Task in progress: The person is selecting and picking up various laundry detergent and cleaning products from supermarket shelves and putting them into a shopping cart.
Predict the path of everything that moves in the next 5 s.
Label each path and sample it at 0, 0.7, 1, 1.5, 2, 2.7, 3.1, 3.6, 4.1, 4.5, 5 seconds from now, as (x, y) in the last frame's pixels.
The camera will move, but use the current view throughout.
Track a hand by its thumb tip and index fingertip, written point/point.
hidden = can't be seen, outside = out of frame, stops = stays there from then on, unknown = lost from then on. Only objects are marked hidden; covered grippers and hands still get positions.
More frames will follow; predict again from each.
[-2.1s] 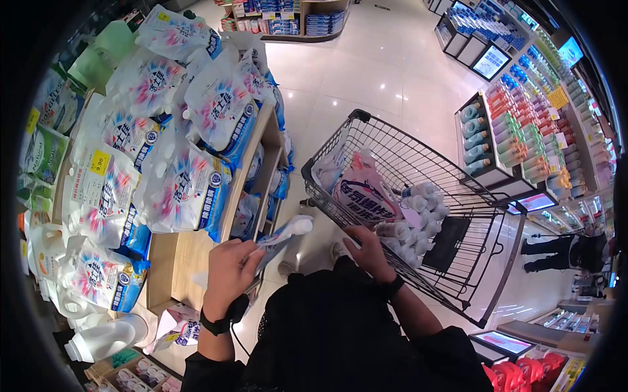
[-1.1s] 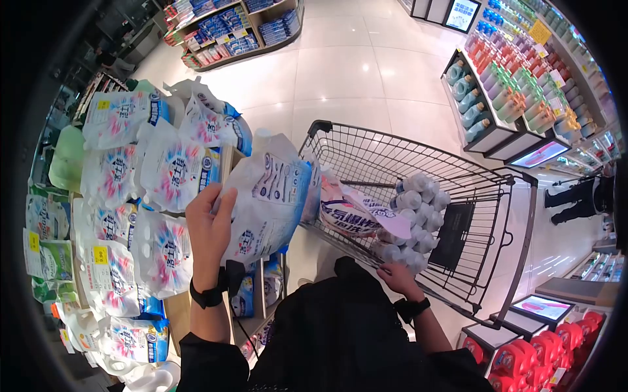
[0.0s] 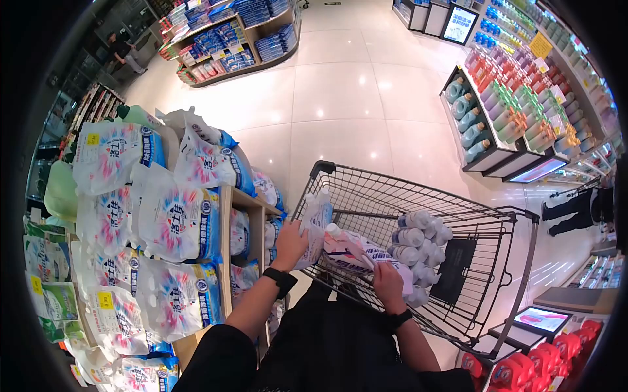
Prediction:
white and blue detergent pouch: (312, 228) (315, 231) (317, 231) (321, 225) (341, 219) (397, 234) (397, 231) (392, 221) (392, 208) stops
pink detergent pouch: (361, 255) (364, 260) (365, 260) (369, 262) (367, 271) (376, 271) (380, 272) (384, 266) (386, 257) stops
left hand: (307, 230)/(299, 226) (308, 236)/(303, 240) (308, 230)/(309, 234) (303, 223)/(305, 228) (323, 213)/(314, 214) (379, 214)/(372, 207) (386, 204)/(381, 199) (378, 205)/(379, 203) (362, 236)/(370, 219) (374, 252)/(374, 248) (392, 240)/(388, 236)
right hand: (376, 269)/(378, 271) (374, 280)/(374, 277) (375, 281)/(374, 278) (378, 285)/(379, 283) (372, 296)/(373, 293) (373, 289)/(372, 286) (372, 288)/(371, 288) (382, 275)/(382, 271) (409, 288)/(422, 279) (386, 305)/(390, 304) (386, 302)/(385, 306)

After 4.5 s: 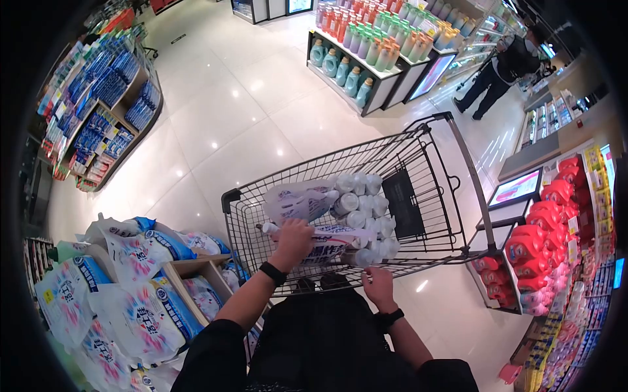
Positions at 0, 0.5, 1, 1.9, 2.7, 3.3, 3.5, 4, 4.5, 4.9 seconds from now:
black wire shopping cart: (355, 206) (353, 209) (348, 207) (356, 206) (333, 196) (309, 192) (301, 190) (277, 175) (250, 162) (229, 151)
pink detergent pouch: (324, 241) (322, 240) (313, 224) (162, 153) stops
left hand: (315, 241)/(312, 237) (323, 220)/(318, 219) (319, 210)/(315, 208) (293, 297)/(289, 290) (326, 308)/(312, 297) (434, 305)/(419, 288) (414, 304)/(402, 293) (369, 289)/(360, 288) (328, 256)/(315, 257) (287, 222)/(277, 224)
right hand: (360, 277)/(363, 273) (359, 274)/(361, 278) (352, 274)/(358, 278) (379, 285)/(383, 276) (331, 276)/(339, 269) (436, 258)/(430, 248) (417, 256)/(408, 253) (375, 246)/(366, 245) (329, 207)/(320, 210) (288, 175)/(283, 178)

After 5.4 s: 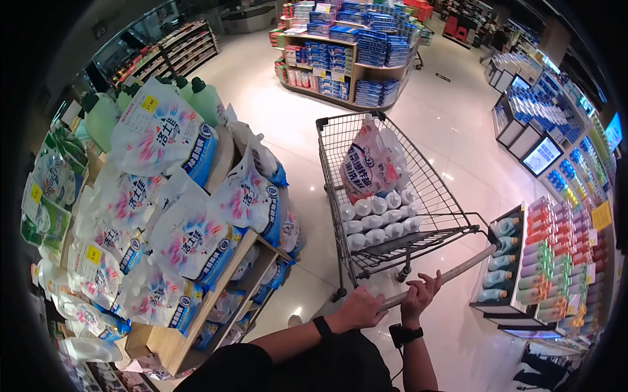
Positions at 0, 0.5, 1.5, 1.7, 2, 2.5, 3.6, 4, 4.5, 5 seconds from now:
black wire shopping cart: (385, 201) (395, 173) (357, 129) (354, 125) (354, 123) (342, 121) (332, 100) stops
white and blue detergent pouch: (248, 198) (248, 198) (251, 189) (251, 186) (254, 181) (256, 187) (280, 185) (298, 188) (309, 157) (314, 118)
left hand: (383, 312)/(376, 304) (414, 272)/(405, 265) (236, 166)/(232, 170) (234, 168)/(231, 176) (236, 158)/(234, 165) (251, 158)/(246, 164) (268, 153)/(265, 161) (303, 149)/(297, 157) (304, 128)/(300, 126) (320, 193)/(298, 171)
right hand: (416, 287)/(407, 286) (436, 239)/(429, 241) (436, 194)/(430, 193) (436, 187)/(430, 187) (434, 177)/(429, 178) (429, 165)/(422, 168) (387, 139)/(376, 126) (308, 147)/(309, 136) (323, 114)/(327, 107) (352, 67)/(351, 60)

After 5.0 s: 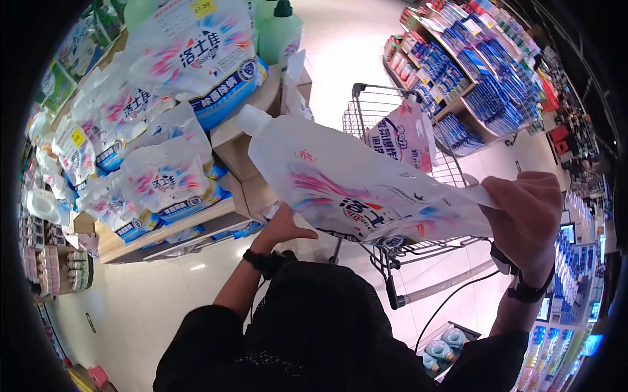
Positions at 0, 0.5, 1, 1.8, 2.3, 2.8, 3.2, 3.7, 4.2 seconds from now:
white and blue detergent pouch: (363, 191) (399, 196) (458, 186) (456, 207) (454, 204) (444, 212) (465, 238) (440, 244) (458, 226)
left hand: (316, 239)/(312, 196) (348, 239)/(357, 202) (382, 232)/(391, 204) (388, 243)/(390, 227) (385, 247)/(386, 234) (373, 260)/(382, 235) (398, 201)/(400, 172) (428, 181)/(426, 184) (434, 179)/(429, 193)
right hand: (474, 196)/(487, 193) (476, 196)/(485, 199) (544, 182)/(548, 183) (526, 194)/(530, 198) (511, 168)/(517, 178) (535, 158)/(527, 188) (559, 209)/(551, 230) (537, 238)/(511, 242) (577, 269)/(579, 207)

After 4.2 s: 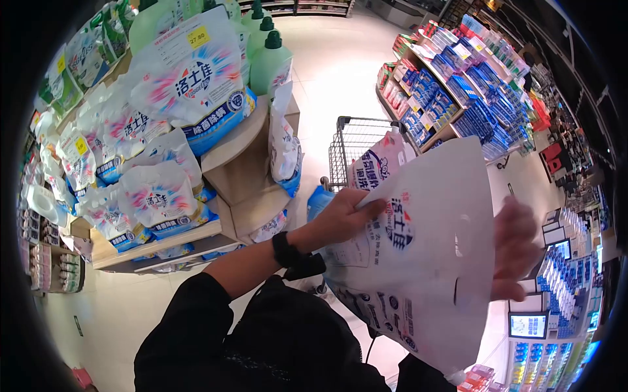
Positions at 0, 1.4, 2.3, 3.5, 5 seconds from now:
white and blue detergent pouch: (412, 250) (411, 198) (442, 261) (412, 138) (369, 143)
left hand: (385, 206)/(384, 220) (375, 248)/(377, 239) (435, 302)/(439, 283) (445, 158)/(447, 148) (386, 181)/(378, 184)
right hand: (543, 288)/(539, 221) (498, 214)/(487, 206) (492, 218)/(479, 224) (417, 114)/(431, 124) (376, 127)/(380, 140)

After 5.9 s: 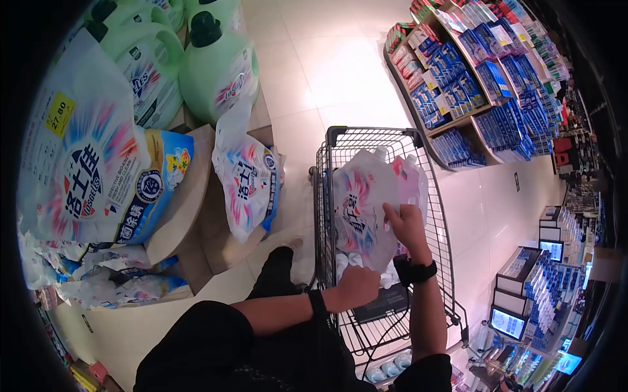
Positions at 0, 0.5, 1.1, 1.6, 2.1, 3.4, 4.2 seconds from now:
black wire shopping cart: (383, 250) (383, 250) (375, 249) (383, 245) (382, 226) (359, 155) (346, 138)
white and blue detergent pouch: (363, 208) (362, 214) (347, 210) stops
left hand: (376, 279)/(367, 280) (368, 278)/(356, 278) (361, 338)/(352, 339) (365, 389)/(362, 378) (371, 370)/(359, 369) (377, 304)/(372, 305) (416, 253)/(395, 262)
right hand: (384, 204)/(390, 219) (429, 343)/(433, 334) (398, 370)/(399, 367) (403, 362)/(402, 361) (415, 347)/(411, 349) (461, 256)/(460, 261) (498, 195)/(488, 197)

